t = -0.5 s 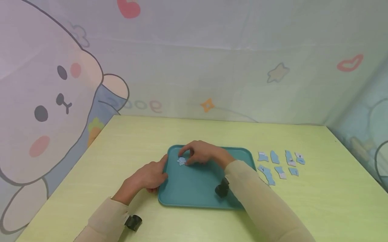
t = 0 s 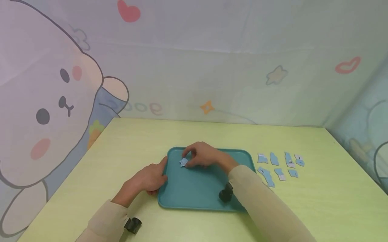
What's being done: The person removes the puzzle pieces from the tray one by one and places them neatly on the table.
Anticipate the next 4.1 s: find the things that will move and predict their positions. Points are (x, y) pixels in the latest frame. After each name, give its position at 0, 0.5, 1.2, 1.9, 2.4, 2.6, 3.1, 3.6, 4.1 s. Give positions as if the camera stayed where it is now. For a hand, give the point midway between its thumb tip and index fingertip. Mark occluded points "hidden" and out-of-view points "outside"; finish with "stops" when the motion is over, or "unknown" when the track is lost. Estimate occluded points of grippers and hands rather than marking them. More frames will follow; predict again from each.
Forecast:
light blue puzzle piece: (184, 162) (198, 155) (229, 161) (251, 164) (265, 164) (273, 163) (292, 162) (304, 164) (306, 175)
right hand: (184, 159) (197, 154) (226, 159) (248, 163) (261, 163) (267, 163) (286, 160) (297, 163) (296, 169)

